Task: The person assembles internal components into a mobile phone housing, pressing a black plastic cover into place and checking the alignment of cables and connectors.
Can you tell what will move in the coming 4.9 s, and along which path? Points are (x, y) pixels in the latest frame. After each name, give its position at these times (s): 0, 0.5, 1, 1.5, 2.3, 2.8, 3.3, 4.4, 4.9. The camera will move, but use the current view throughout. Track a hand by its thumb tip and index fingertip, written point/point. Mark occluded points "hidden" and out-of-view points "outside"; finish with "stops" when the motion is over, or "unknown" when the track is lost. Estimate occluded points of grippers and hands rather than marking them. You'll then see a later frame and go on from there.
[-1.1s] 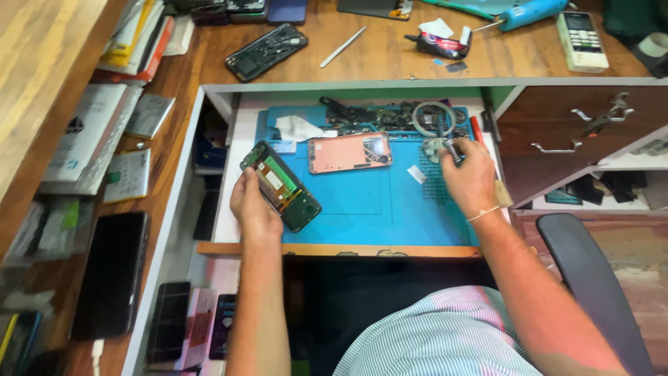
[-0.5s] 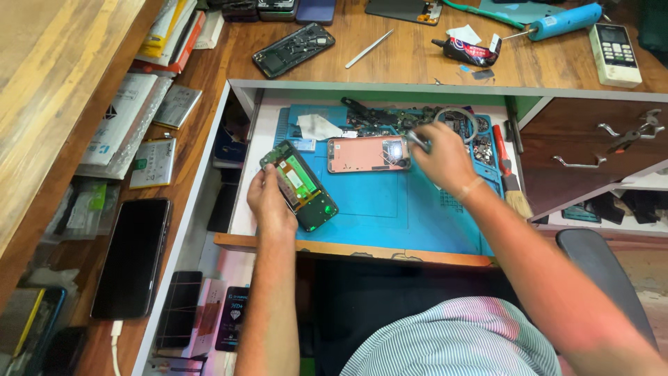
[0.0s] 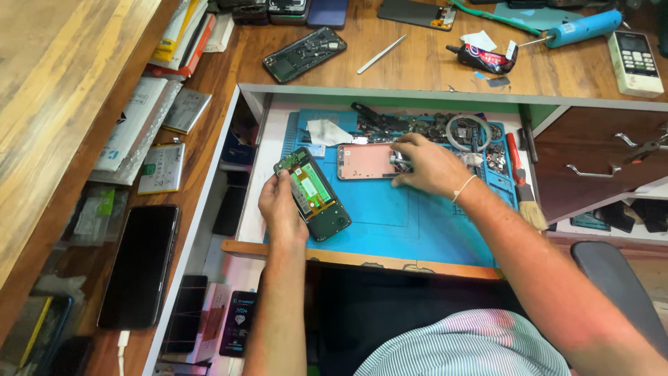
opened black phone body: (312, 194) (312, 194) (314, 192) (315, 191) (364, 217) (362, 221) (341, 214) (383, 231) (383, 230)
pink phone back housing: (376, 161) (391, 143) (394, 156) (393, 201) (393, 201) (393, 201) (387, 185) (394, 170) (394, 170)
small silver screwdriver: (401, 162) (426, 143) (425, 155) (420, 167) (382, 172) (403, 166) (409, 188) (430, 164) (425, 172)
small black plastic cover: hidden (399, 167) (399, 167) (399, 167) (363, 169) (366, 178) (337, 171) (389, 181) (386, 186)
left hand: (282, 172)/(288, 167) (282, 170)/(288, 166) (283, 168)/(289, 165) (286, 168)/(291, 165) (342, 174)/(356, 176) (347, 177)/(352, 178) (318, 172)/(325, 173) (361, 185)/(373, 185) (362, 184)/(377, 184)
right hand: (395, 187)/(393, 146) (412, 171)/(412, 133) (412, 182)/(413, 141) (408, 182)/(408, 159) (374, 180)/(378, 164) (394, 180)/(382, 165) (407, 208)/(398, 179) (405, 173)/(412, 172) (403, 179)/(412, 180)

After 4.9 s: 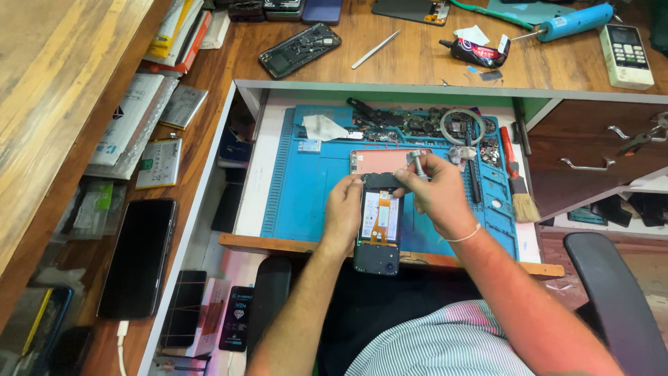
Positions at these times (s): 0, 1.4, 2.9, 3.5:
opened black phone body: (379, 225) (380, 230) (383, 235) (381, 239)
small silver screwdriver: (420, 166) (412, 176) (413, 190) (414, 196)
small black plastic cover: (381, 181) (384, 188) (388, 194) (387, 197)
left hand: (357, 179)/(372, 179) (372, 185)/(376, 184) (388, 197)/(386, 191) (392, 201)/(383, 194)
right hand: (397, 174)/(406, 174) (395, 180)/(411, 183) (406, 197)/(400, 200) (402, 207)/(402, 206)

